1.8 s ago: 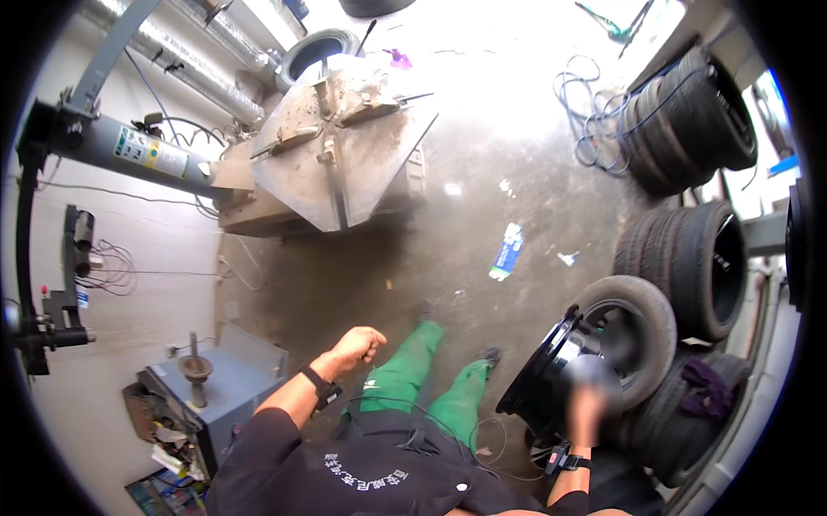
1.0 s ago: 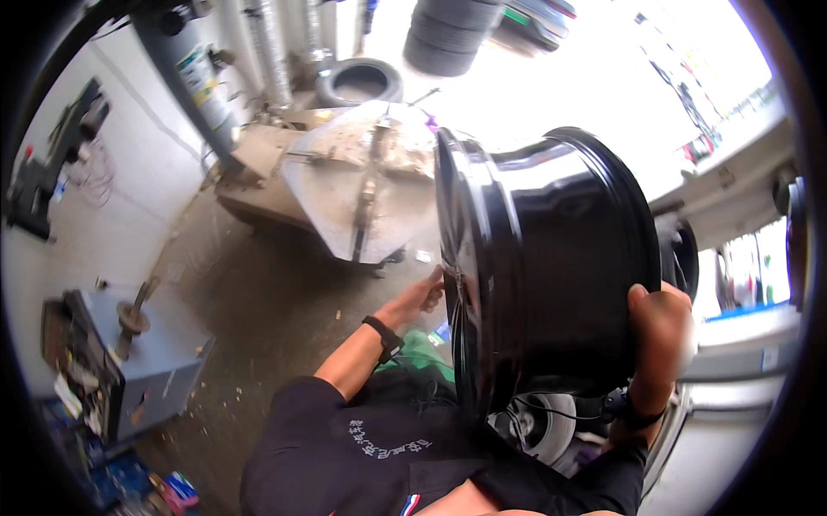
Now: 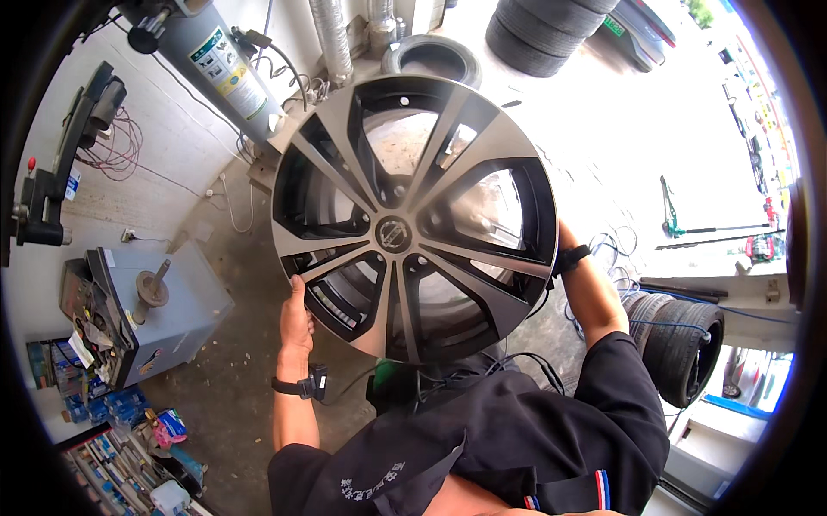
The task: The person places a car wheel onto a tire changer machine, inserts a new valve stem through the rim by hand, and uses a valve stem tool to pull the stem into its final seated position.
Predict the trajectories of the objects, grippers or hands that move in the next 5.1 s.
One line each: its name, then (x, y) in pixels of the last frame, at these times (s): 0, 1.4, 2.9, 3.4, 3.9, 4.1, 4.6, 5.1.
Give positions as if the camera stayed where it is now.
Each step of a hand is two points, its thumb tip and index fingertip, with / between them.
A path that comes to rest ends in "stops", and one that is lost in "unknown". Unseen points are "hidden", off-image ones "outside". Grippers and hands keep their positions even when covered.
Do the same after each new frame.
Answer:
black and silver alloy wheel rim: (413, 222) (407, 217) (417, 199) stops
black rubber valve stem with brass tip: hidden hidden hidden hidden (457, 230) (527, 220) (577, 260) (597, 225)
left hand: (294, 275)/(307, 306) (323, 249)/(333, 270) (320, 179)/(318, 201) (325, 146)/(309, 171) (453, 215)/(455, 204) (517, 204)/(520, 193) (566, 248)/(571, 233) (595, 226)/(596, 222)
right hand: (517, 163)/(507, 183) (473, 189)/(475, 200) (499, 210)/(497, 217) (480, 258)/(481, 277) (532, 188)/(529, 198) (542, 228)/(533, 232) (589, 255)/(582, 263) (610, 225)/(608, 237)

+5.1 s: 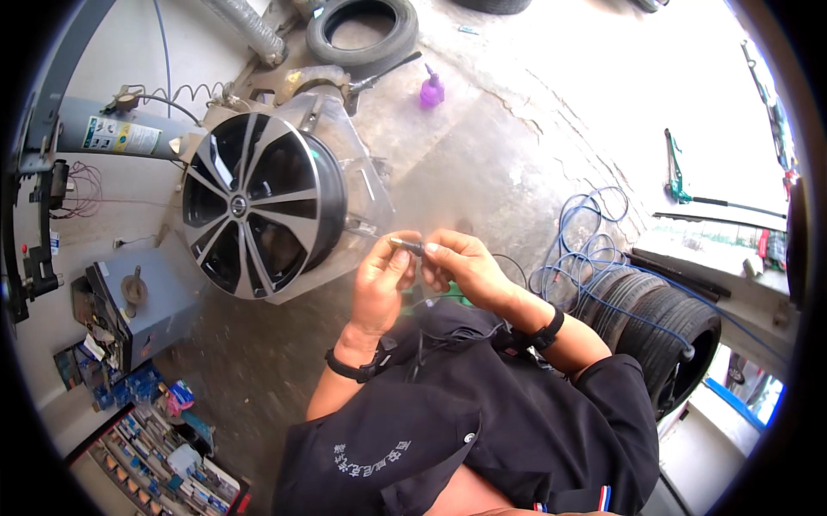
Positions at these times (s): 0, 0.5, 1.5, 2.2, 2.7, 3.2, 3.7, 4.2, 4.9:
purple spray bottle: (432, 90) (432, 90) (432, 90) (432, 90) (488, 43) (598, 12) (634, 9) (633, 15) (560, 93)
black rubber valve stem with brass tip: (408, 245) (453, 164) (452, 95) (458, 99) (462, 102) outside outside outside (515, 99)
left hand: (403, 248)/(416, 237) (457, 169)/(463, 170) (449, 94)/(450, 99) (486, 163)/(476, 156) (467, 106)/(472, 111) outside outside outside (513, 98)/(518, 105)
right hand: (431, 246)/(429, 263) (473, 167)/(478, 184) (450, 82)/(452, 87) (442, 97)/(444, 103) (491, 36)/(500, 47) (617, 7)/(622, 27) (651, 10)/(647, 29) (649, 12)/(649, 34) (561, 93)/(561, 99)

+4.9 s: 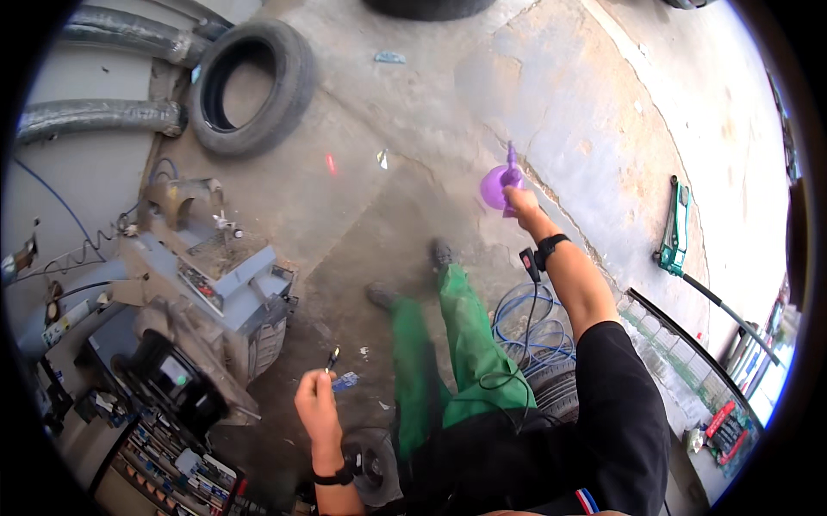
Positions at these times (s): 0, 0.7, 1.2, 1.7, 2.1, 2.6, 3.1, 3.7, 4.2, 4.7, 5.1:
purple spray bottle: (503, 186) (491, 179) (482, 185) stops
black rubber valve stem with brass tip: (332, 359) (361, 342) (310, 390) (239, 435) (215, 426) (179, 406) (181, 392) (194, 404) (214, 398) (246, 420) (252, 417)
left hand: (321, 371)/(331, 375) (356, 355)/(356, 357) (310, 399)/(308, 398) (244, 442)/(240, 440) (221, 435)/(217, 433) (186, 411)/(185, 411) (185, 399)/(184, 399) (198, 410)/(194, 408) (215, 408)/(213, 406) (247, 409)/(248, 409) (253, 412)/(253, 412)
right hand: (501, 191)/(502, 198) (499, 195)/(501, 195) (454, 204)/(449, 204) (242, 395)/(242, 388) (212, 407)/(210, 397) (180, 404)/(167, 398) (186, 385)/(177, 369) (193, 387)/(202, 386) (218, 288)/(225, 284) (232, 295)/(235, 290) (232, 298)/(238, 292)

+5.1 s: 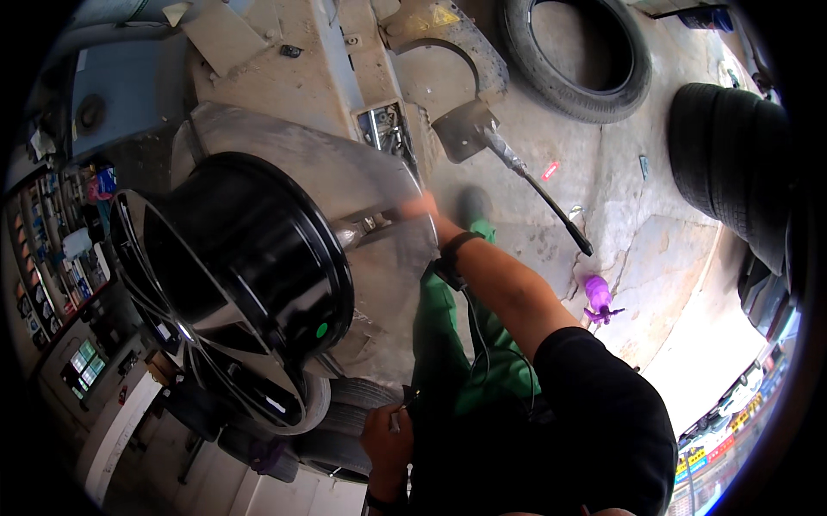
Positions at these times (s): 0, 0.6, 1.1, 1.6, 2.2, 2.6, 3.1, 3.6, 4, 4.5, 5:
black rubber valve stem with brass tip: (397, 415) hidden hidden outside outside outside (370, 425) (332, 352) (326, 356) (302, 358) (299, 359)
silver metal valve stem tool: (373, 130) (459, 172) (536, 414) (393, 499) (389, 514) outside (323, 496) (220, 440) (207, 396) (248, 343) (248, 346)
left hand: (402, 412)/(398, 409) (383, 425)/(379, 420) (336, 464)/(333, 460) outside outside outside (301, 495)/(319, 493) (248, 436)/(251, 414) (262, 393)/(257, 377) (257, 369)/(258, 364) (266, 369)/(265, 363)
right hand: (388, 206)/(395, 201) (459, 226)/(460, 211) (509, 500)/(468, 458) outside outside outside (374, 438)/(369, 417) (340, 360)/(341, 343) (325, 366)/(324, 353) (312, 366)/(310, 353) (306, 369)/(307, 356)

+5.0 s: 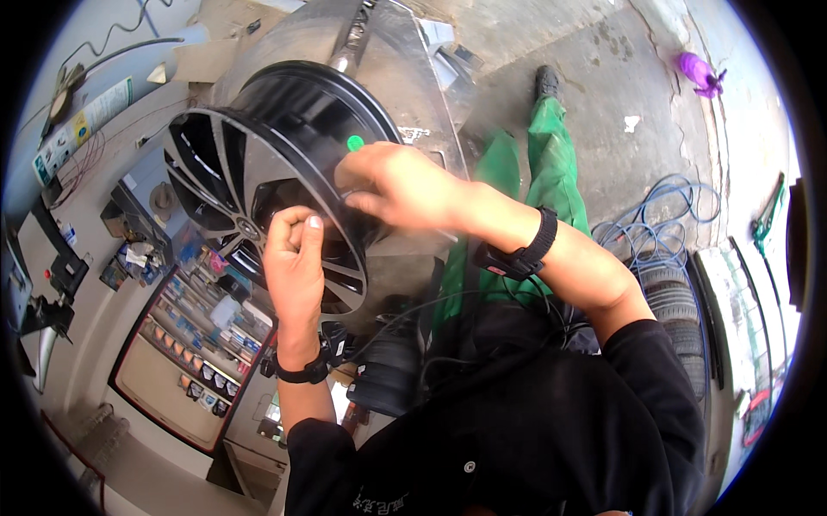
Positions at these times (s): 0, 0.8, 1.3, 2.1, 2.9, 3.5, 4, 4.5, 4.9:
silver metal valve stem tool: (314, 223) (323, 218) (324, 216) stops
right hand: (358, 200)/(351, 182) (366, 192)/(354, 179) (362, 190)/(353, 180) (354, 183)/(357, 188) (350, 177)/(368, 198) (349, 173)/(374, 198) (348, 166)/(370, 199) (348, 167)/(370, 201) (348, 174)/(366, 199)

